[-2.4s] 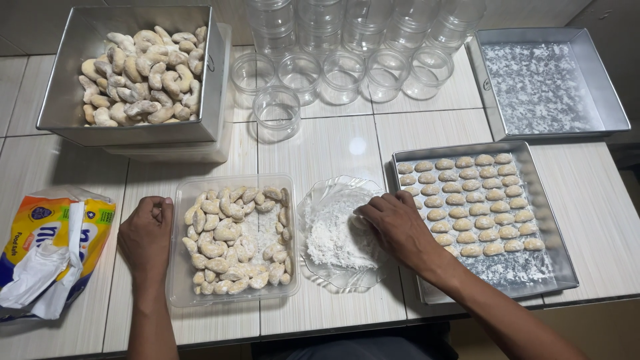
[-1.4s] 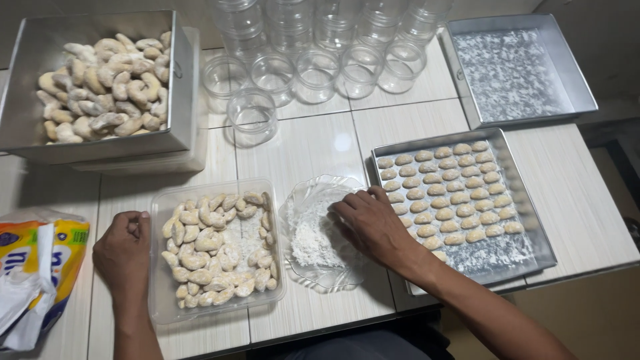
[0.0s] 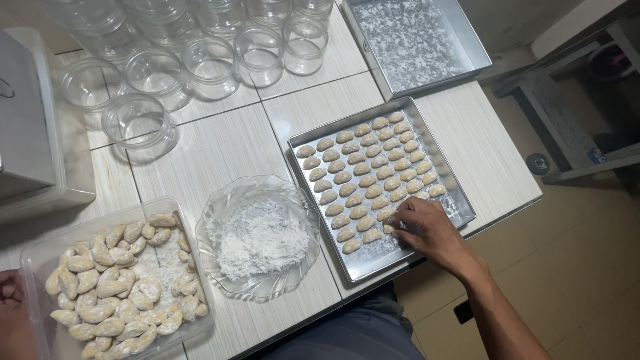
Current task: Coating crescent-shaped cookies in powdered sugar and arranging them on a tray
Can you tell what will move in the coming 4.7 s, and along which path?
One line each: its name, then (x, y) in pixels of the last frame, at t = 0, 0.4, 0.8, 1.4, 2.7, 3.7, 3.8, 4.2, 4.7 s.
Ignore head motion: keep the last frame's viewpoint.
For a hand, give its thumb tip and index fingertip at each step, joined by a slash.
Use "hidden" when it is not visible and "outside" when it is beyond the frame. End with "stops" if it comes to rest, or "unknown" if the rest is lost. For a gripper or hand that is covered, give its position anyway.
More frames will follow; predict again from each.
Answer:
small crescent cookie: hidden hidden hidden hidden (177, 246) (278, 240) stops
left hand: (20, 270)/(25, 272) (17, 272)/(22, 276) (21, 275)/(18, 274) outside/(1, 284) outside (6, 275)/(13, 284) (12, 276)/(14, 283) stops
right hand: (396, 232)/(394, 227) (386, 235)/(386, 223) (261, 248)/(265, 247) (173, 273)/(166, 265) (192, 252)/(188, 242) (287, 240)/(286, 240) (283, 241)/(288, 245) (290, 249)/(278, 243) (289, 256)/(278, 238)

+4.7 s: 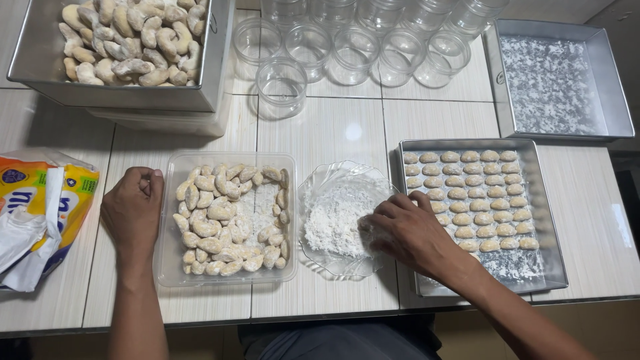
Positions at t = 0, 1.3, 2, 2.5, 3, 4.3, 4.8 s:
small crescent cookie: (365, 226) (358, 226) (363, 225) (361, 221) (356, 219) (500, 263) (489, 259)
right hand: (373, 245)/(368, 224) (372, 228)/(358, 227) (374, 229)/(373, 225) (368, 218)/(370, 214) (374, 224)/(366, 217) (512, 268)/(513, 259) (502, 265)/(502, 258)

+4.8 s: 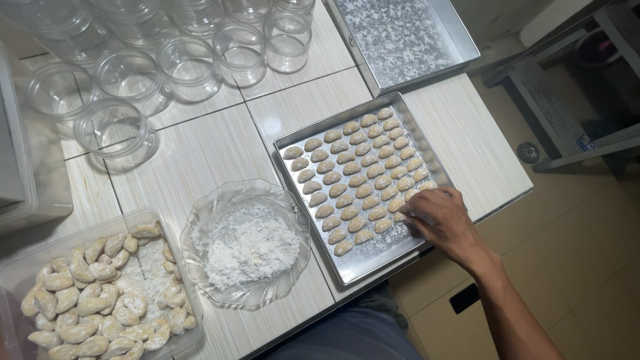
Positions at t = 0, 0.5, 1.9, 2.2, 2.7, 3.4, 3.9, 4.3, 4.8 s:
right hand: (407, 220)/(404, 214) (395, 213)/(392, 202) (167, 297)/(155, 297) (159, 294)/(152, 294) (141, 299)/(141, 300) (183, 261)/(184, 250) (270, 228)/(267, 228) (253, 257)/(252, 254) (262, 254)/(256, 251)

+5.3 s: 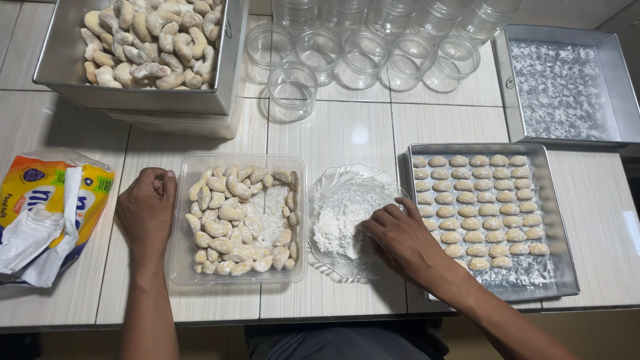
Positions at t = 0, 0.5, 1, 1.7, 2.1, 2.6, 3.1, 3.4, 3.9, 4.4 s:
small crescent cookie: hidden hidden hidden hidden (367, 211) (368, 208) (364, 213) (366, 209) (365, 210) (381, 233)
right hand: (374, 242)/(364, 232) (372, 245)/(365, 235) (378, 231)/(369, 226) (374, 222)/(366, 219) (383, 214)/(372, 206) (382, 215)/(373, 212) (369, 217)/(371, 213) (372, 217)/(370, 208) (369, 216)/(368, 206) (384, 241)/(383, 224)

